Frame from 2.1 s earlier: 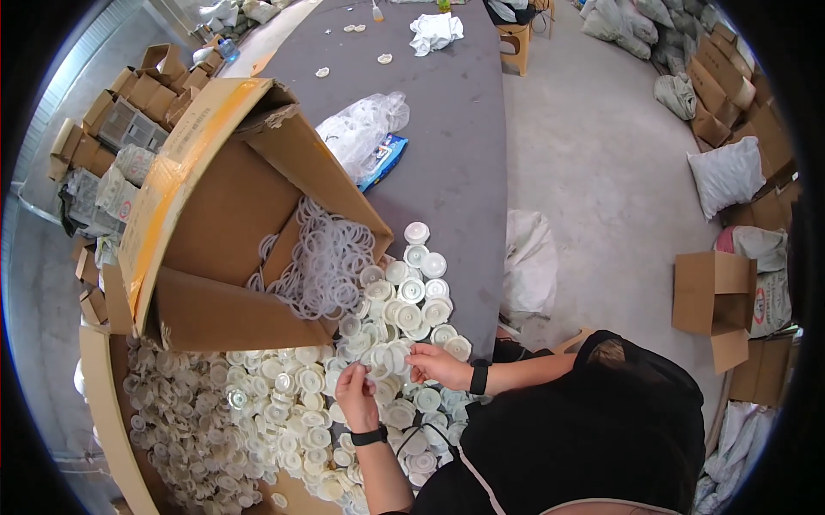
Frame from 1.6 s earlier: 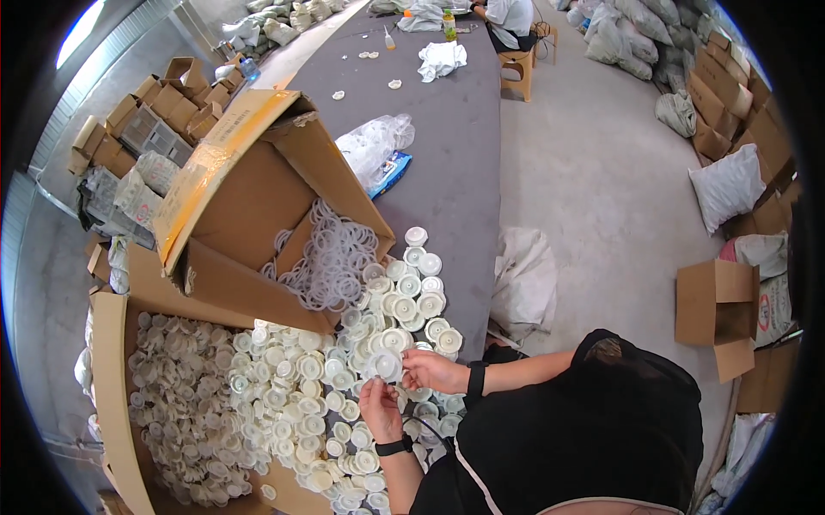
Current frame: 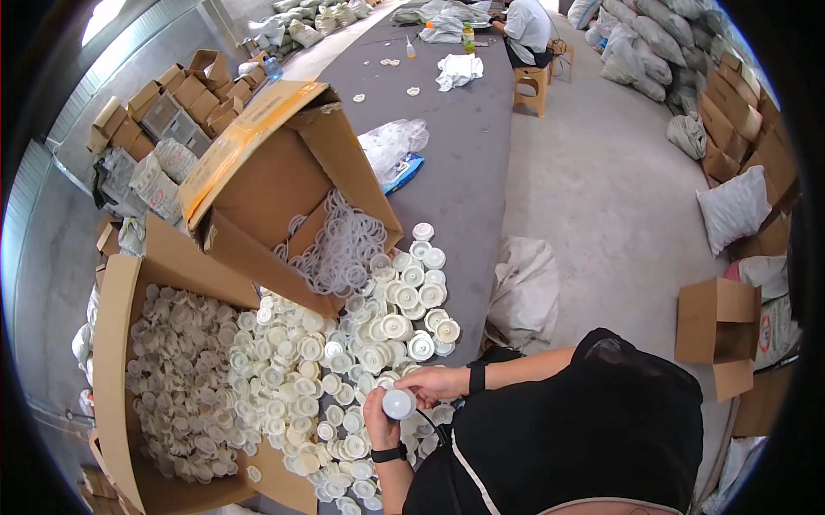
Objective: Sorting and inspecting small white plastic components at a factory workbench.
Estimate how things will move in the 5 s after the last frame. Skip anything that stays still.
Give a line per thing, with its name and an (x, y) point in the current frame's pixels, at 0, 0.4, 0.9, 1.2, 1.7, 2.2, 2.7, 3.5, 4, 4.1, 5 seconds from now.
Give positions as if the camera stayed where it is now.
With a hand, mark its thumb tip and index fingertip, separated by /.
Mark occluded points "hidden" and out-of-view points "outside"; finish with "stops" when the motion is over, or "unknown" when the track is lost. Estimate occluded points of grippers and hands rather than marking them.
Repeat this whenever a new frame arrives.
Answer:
white plastic lid: (398, 404) (363, 388) hidden hidden hidden hidden hidden hidden hidden hidden hidden
translucent sealing ring: (398, 404) (363, 388) hidden hidden hidden hidden hidden hidden hidden hidden hidden
white plastic lid: hidden hidden hidden hidden hidden hidden hidden (442, 413) (415, 389) stops
translucent sealing ring: hidden hidden hidden hidden hidden hidden hidden hidden hidden (433, 420) (404, 440)
left hand: (378, 388)/(383, 392) (350, 398)/(355, 393) (423, 437)/(415, 433) (427, 434)/(423, 426) (437, 453)/(444, 453) (410, 436)/(410, 434) (437, 422)/(412, 410) (428, 413)/(423, 411) (442, 410)/(435, 409) (432, 413)/(427, 412) (396, 452)/(397, 449)
right hand: (398, 382)/(403, 397) (414, 382)/(412, 390) (464, 376)/(469, 368) (435, 378)/(432, 380) (451, 405)/(456, 408) (427, 402)/(431, 403) (438, 393)/(432, 393) (424, 395)/(421, 396) (411, 367)/(402, 366) (420, 368)/(411, 366) (449, 415)/(441, 417)

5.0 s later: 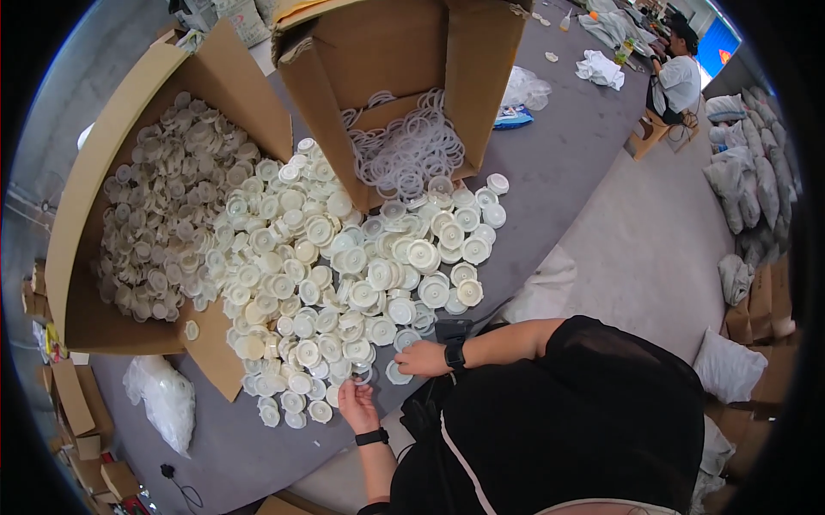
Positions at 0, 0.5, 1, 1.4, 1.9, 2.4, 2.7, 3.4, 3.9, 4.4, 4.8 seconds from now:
white plastic lid: (398, 372) (381, 332) (379, 303) hidden hidden hidden hidden hidden hidden hidden hidden
translucent sealing ring: (362, 375) (376, 357) (383, 334) (366, 363) (335, 397) (317, 415) (319, 351) (397, 280) (426, 284) (442, 320) (426, 330)
white plastic lid: hidden hidden hidden hidden hidden (295, 310) (317, 319) (399, 275) (426, 284) (442, 320) (426, 330)
left hand: (348, 382)/(350, 380) (360, 367)/(359, 362) (368, 345)/(369, 340) (358, 380)/(356, 376) (327, 407)/(326, 404) (306, 403)/(305, 401) (311, 362)/(311, 358) (388, 299)/(387, 298) (407, 297)/(411, 287) (412, 305)/(419, 310) (398, 317)/(408, 314)
right hand: (417, 373)/(408, 370) (396, 330)/(394, 334) (401, 315)/(388, 299) (359, 308)/(349, 299) (311, 324)/(307, 315) (305, 332)/(306, 315) (325, 310)/(326, 314) (419, 283)/(411, 283) (443, 273)/(436, 282) (440, 297)/(441, 318) (421, 304)/(421, 324)

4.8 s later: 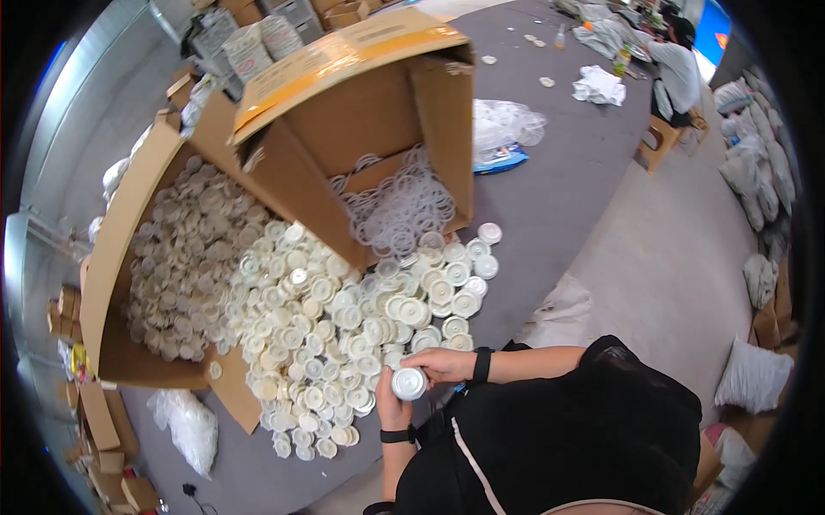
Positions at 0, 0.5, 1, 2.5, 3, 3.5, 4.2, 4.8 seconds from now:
translucent sealing ring: (410, 382) (380, 374) (387, 350) hidden hidden hidden hidden hidden
white plastic lid: (410, 382) (380, 374) (387, 350) hidden hidden hidden hidden hidden
white plastic lid: hidden hidden hidden hidden (292, 371) (366, 306) (416, 276) (424, 263)
left hand: (385, 370)/(395, 367) (368, 386)/(368, 372) (388, 365)/(383, 353) (296, 387)/(284, 382) (295, 369)/(287, 369) (359, 310)/(356, 309) (397, 271)/(407, 269) (395, 257)/(391, 254)
right hand: (403, 360)/(404, 377) (389, 359)/(377, 367) (402, 347)/(396, 347) (401, 361)/(393, 367) (393, 351)/(385, 357) (412, 308)/(404, 305) (441, 269)/(428, 275) (430, 268)/(425, 276)

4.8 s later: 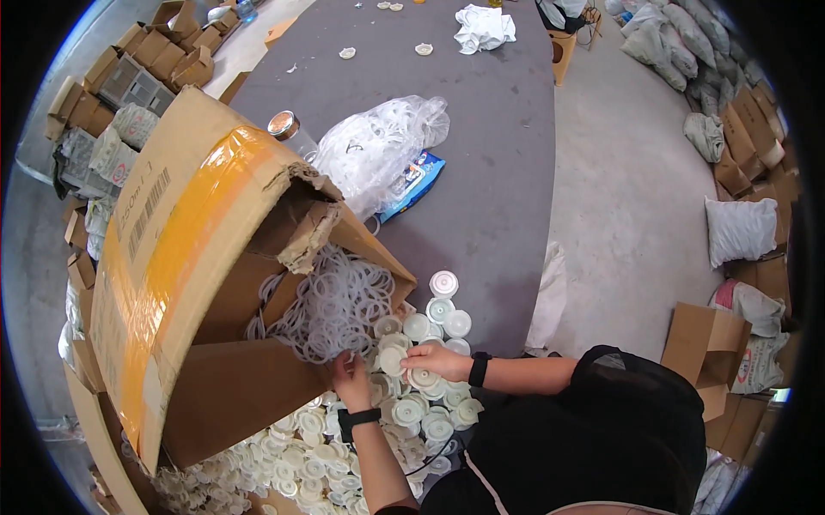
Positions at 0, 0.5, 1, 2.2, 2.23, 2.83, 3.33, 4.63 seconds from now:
white plastic lid: (393, 360) (399, 357) (406, 391) (391, 497) (390, 499) outside outside hidden
cream plastic lid: (423, 373) (427, 375) (437, 404) (433, 505) (432, 507) outside outside (461, 420)
translucent sealing ring: (351, 355) (342, 360) (364, 396) (391, 499) (390, 501) outside outside hidden
left hand: (358, 359)/(352, 356) (348, 361)/(347, 363) (361, 404)/(357, 403) (398, 507)/(395, 503) (398, 509)/(394, 504) outside outside (371, 379)/(370, 375)
right hand: (403, 364)/(401, 372) (409, 361)/(407, 367) (418, 391)/(414, 396) (412, 507)/(401, 504) (411, 510)/(401, 506) outside outside (472, 420)/(453, 406)

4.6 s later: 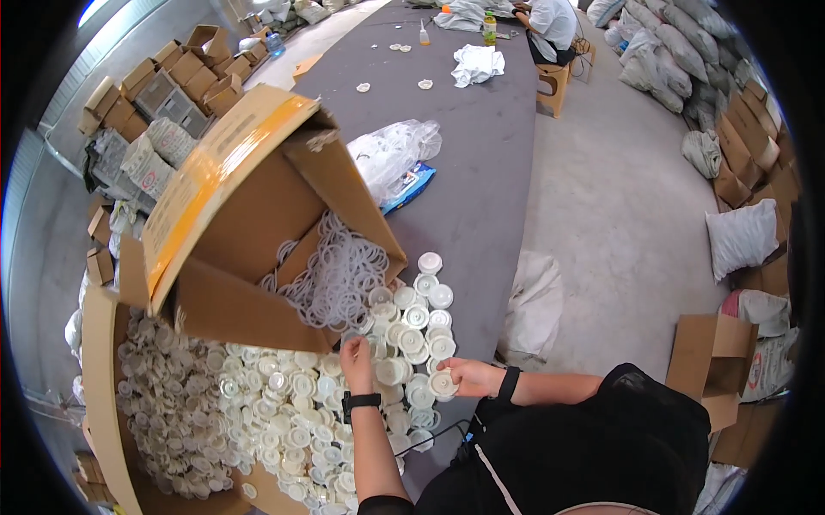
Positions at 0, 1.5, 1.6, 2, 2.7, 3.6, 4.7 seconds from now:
cream plastic lid: (442, 384) (397, 408) (396, 412) (372, 455) (368, 468) (405, 490) (369, 410)
translucent sealing ring: (352, 336) (375, 434) (377, 439) (371, 458) (368, 468) (405, 490) (369, 410)
left hand: (363, 341)/(362, 339) (370, 436)/(372, 430) (369, 441)/(371, 435) (360, 472)/(360, 471) (358, 483)/(357, 484) (376, 480)/(379, 477) (377, 425)/(354, 417)
right hand: (452, 383)/(435, 370) (405, 394)/(393, 404) (404, 398)/(390, 408) (384, 444)/(368, 449) (385, 474)/(367, 467) (391, 475)/(390, 480) (495, 383)/(488, 389)

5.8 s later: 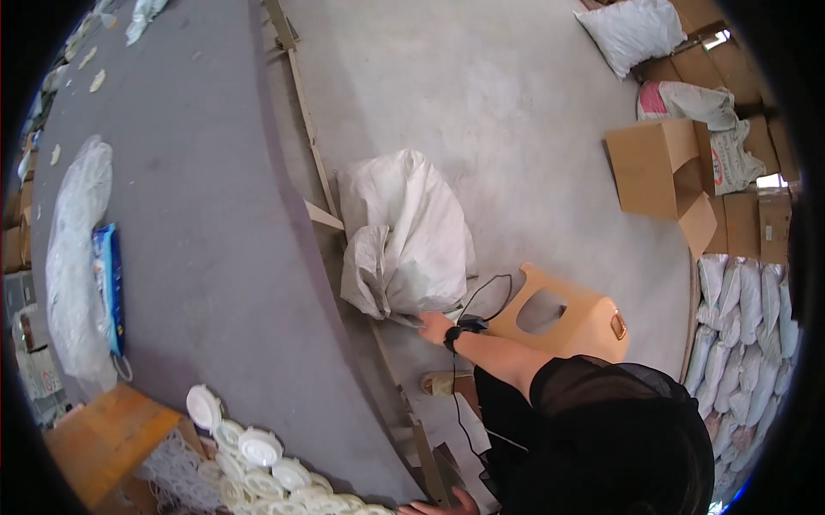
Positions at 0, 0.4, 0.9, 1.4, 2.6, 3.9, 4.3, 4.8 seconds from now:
white woven sack: (405, 236) (407, 237) (408, 240) (437, 266) (450, 283) (439, 263) (448, 272) (441, 268)
left hand: (453, 487)/(411, 500) (429, 483)/(392, 497) (451, 487)/(409, 501) (457, 483)/(407, 494) (526, 398)/(516, 376) (543, 313)/(531, 308) (520, 313)/(516, 309) (539, 321)/(537, 326)
right hand: (419, 329)/(417, 317) (370, 328)/(370, 317) (444, 275)/(445, 275) (514, 272)/(489, 283) (558, 321)/(538, 309) (550, 344)/(535, 327) (571, 339)/(574, 301) (524, 322)/(517, 301)

